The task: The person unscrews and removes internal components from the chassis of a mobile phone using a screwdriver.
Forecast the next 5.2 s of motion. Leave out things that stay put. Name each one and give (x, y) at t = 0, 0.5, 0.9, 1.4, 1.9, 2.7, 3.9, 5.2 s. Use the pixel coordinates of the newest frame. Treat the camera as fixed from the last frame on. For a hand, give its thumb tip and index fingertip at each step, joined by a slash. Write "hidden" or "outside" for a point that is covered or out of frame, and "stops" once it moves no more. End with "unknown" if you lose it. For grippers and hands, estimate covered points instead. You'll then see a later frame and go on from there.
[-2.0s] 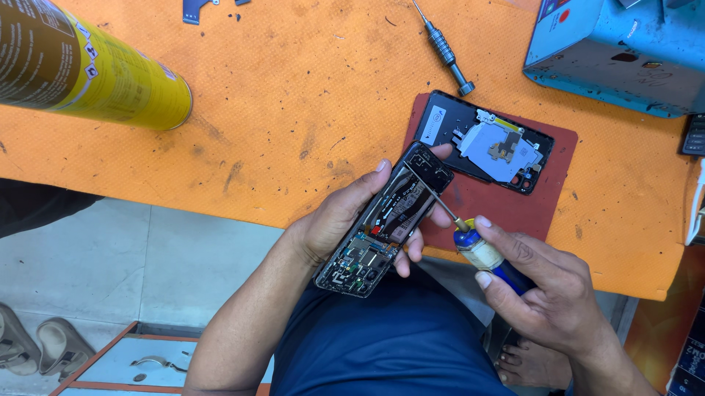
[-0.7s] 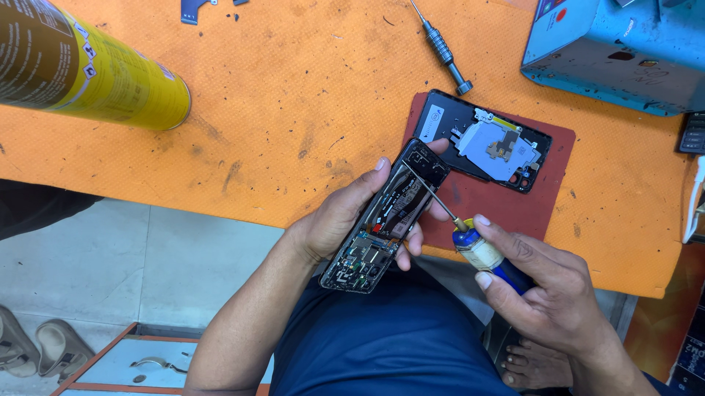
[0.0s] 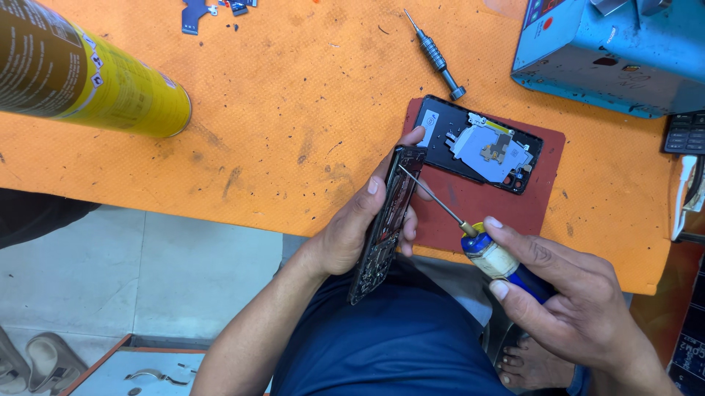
opened phone chassis with exposed battery and board: (387, 223) (383, 225) (384, 222) (383, 222) (385, 221) (381, 217) (380, 201) (381, 203)
blue taped screwdriver-like tool with long shaft: (493, 257) (486, 264) (482, 258) (479, 264) (479, 264) (482, 261) (451, 275) (447, 279)
left hand: (370, 175)/(412, 132) (368, 178)/(404, 132) (365, 173)/(405, 128) (361, 171)/(409, 133) (363, 170)/(410, 131) (359, 162)/(414, 131) (343, 174)/(373, 117) (342, 182)/(367, 114)
right hand: (496, 287)/(495, 225) (498, 300)/(485, 230) (492, 295)/(479, 226) (484, 298)/(474, 233) (485, 299)/(477, 233) (485, 289)/(480, 230) (456, 308)/(454, 242) (455, 311)/(449, 247)

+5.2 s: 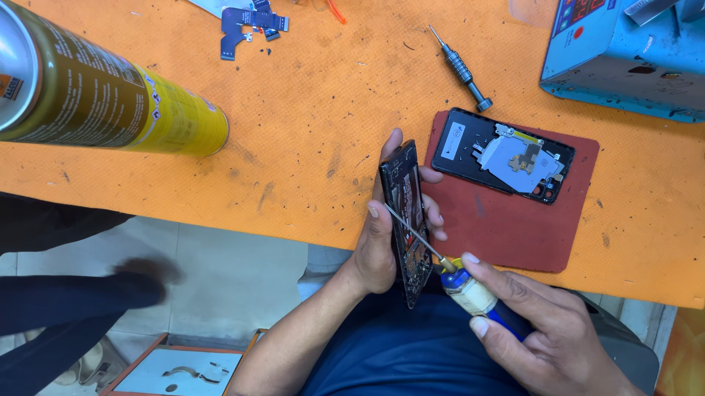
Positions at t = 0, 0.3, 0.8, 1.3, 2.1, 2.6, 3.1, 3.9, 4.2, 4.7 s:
blue taped screwdriver-like tool with long shaft: (471, 295) (478, 287) (478, 290) (478, 290) (490, 260) (490, 263) (490, 264) (489, 267) (487, 267) (485, 274)
left hand: (370, 208)/(391, 134) (370, 203)/(393, 133) (367, 200)/(391, 131) (364, 199)/(392, 132) (368, 180)/(419, 137) (371, 177)/(423, 139) (373, 176)/(424, 139) (371, 175)/(422, 141) stops
right hand: (479, 326)/(473, 263) (484, 317)/(481, 255) (485, 319)/(480, 257) (485, 319)/(480, 259) (491, 283)/(487, 228) (499, 290)/(487, 232) (499, 289)/(487, 231) (498, 293)/(486, 237) (493, 294)/(485, 237) (492, 300)/(481, 246)

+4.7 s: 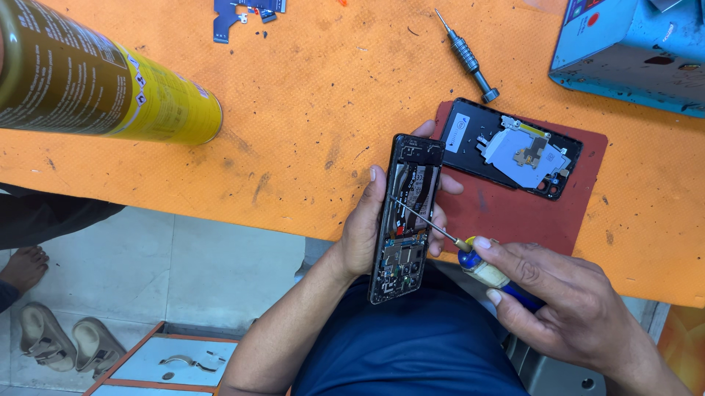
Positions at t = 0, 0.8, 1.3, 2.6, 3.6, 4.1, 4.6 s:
blue taped screwdriver-like tool with long shaft: (487, 271) (472, 283) (476, 265) (477, 265) (486, 267) (485, 267) (479, 281)
right hand: (493, 298)/(483, 242) (485, 302)/(469, 253) (483, 287)/(474, 238) (485, 288)/(474, 237) (494, 292)/(481, 238) (493, 291)/(482, 238) (493, 303)/(474, 250)

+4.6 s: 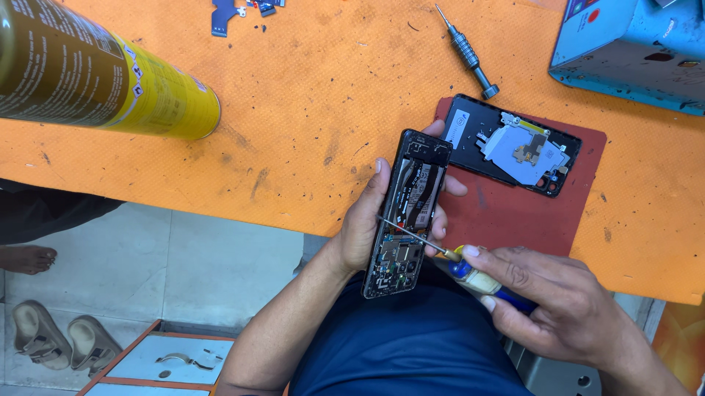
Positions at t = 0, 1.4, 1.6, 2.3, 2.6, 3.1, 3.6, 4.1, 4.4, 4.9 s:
opened phone chassis with exposed battery and board: (407, 213) (406, 214) (406, 213) (406, 213) (410, 213) (389, 190) (432, 191) (432, 191) (432, 191) (395, 183)
blue taped screwdriver-like tool with long shaft: (480, 279) (484, 272) (483, 272) (484, 272) (490, 268) (546, 263) (508, 305) (523, 285) (536, 269) (544, 275)
left hand: (372, 156)/(430, 127) (368, 155)/(428, 132) (367, 156)/(428, 131) (370, 156)/(431, 130) (375, 156)/(434, 130) (368, 172)/(347, 122) (446, 308)/(437, 285) (389, 193)/(384, 184) (362, 182)/(308, 129) (417, 173)/(359, 119)
right hand: (494, 301)/(475, 248) (494, 296)/(479, 242) (492, 297)/(479, 243) (495, 296)/(479, 244) (499, 295)/(484, 241) (541, 284)/(561, 233) (531, 290)/(523, 251) (539, 281)/(541, 236) (538, 293)/(553, 243) (541, 301)/(556, 247)

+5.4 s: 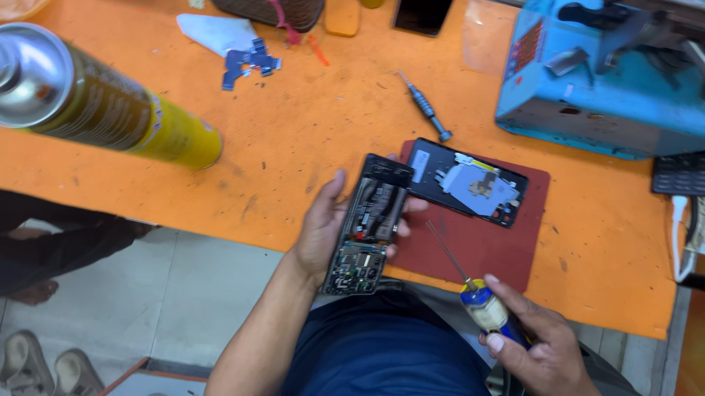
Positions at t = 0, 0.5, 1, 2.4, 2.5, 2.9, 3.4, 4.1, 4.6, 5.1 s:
blue taped screwdriver-like tool with long shaft: (487, 312) (444, 288) (437, 280) (463, 289) (464, 291) (464, 290) (463, 293) (449, 290) (447, 291) (440, 284)
left hand: (333, 170)/(401, 178) (353, 177)/(400, 162) (350, 173)/(398, 159) (362, 182)/(402, 165) (362, 182)/(400, 164) (360, 181)/(399, 164) (359, 180)/(400, 164) (358, 178)/(401, 164) (355, 178)/(401, 163) (353, 175)/(402, 164)
right hand: (492, 337)/(491, 278) (449, 311)/(437, 261) (446, 303)/(430, 253) (485, 319)/(452, 263) (488, 321)/(454, 265) (486, 320)/(454, 264) (479, 319)/(451, 268) (462, 314)/(437, 265) (464, 314)/(437, 267) (455, 304)/(432, 259)

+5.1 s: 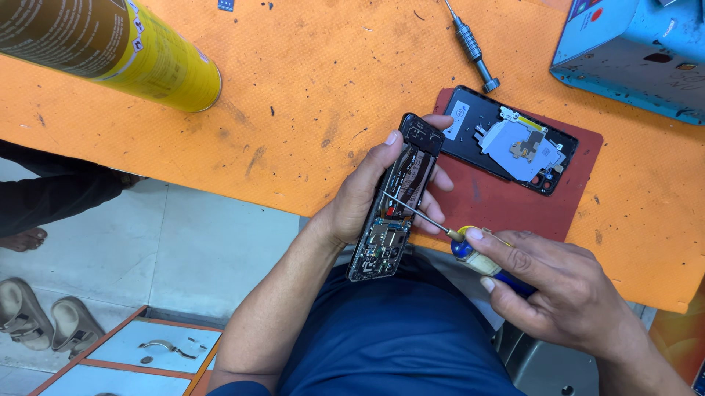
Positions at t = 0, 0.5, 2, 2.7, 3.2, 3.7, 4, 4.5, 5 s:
blue taped screwdriver-like tool with long shaft: (479, 260) (474, 262) hidden (475, 263) (475, 264) (473, 267) (472, 269) (469, 277) (472, 269)

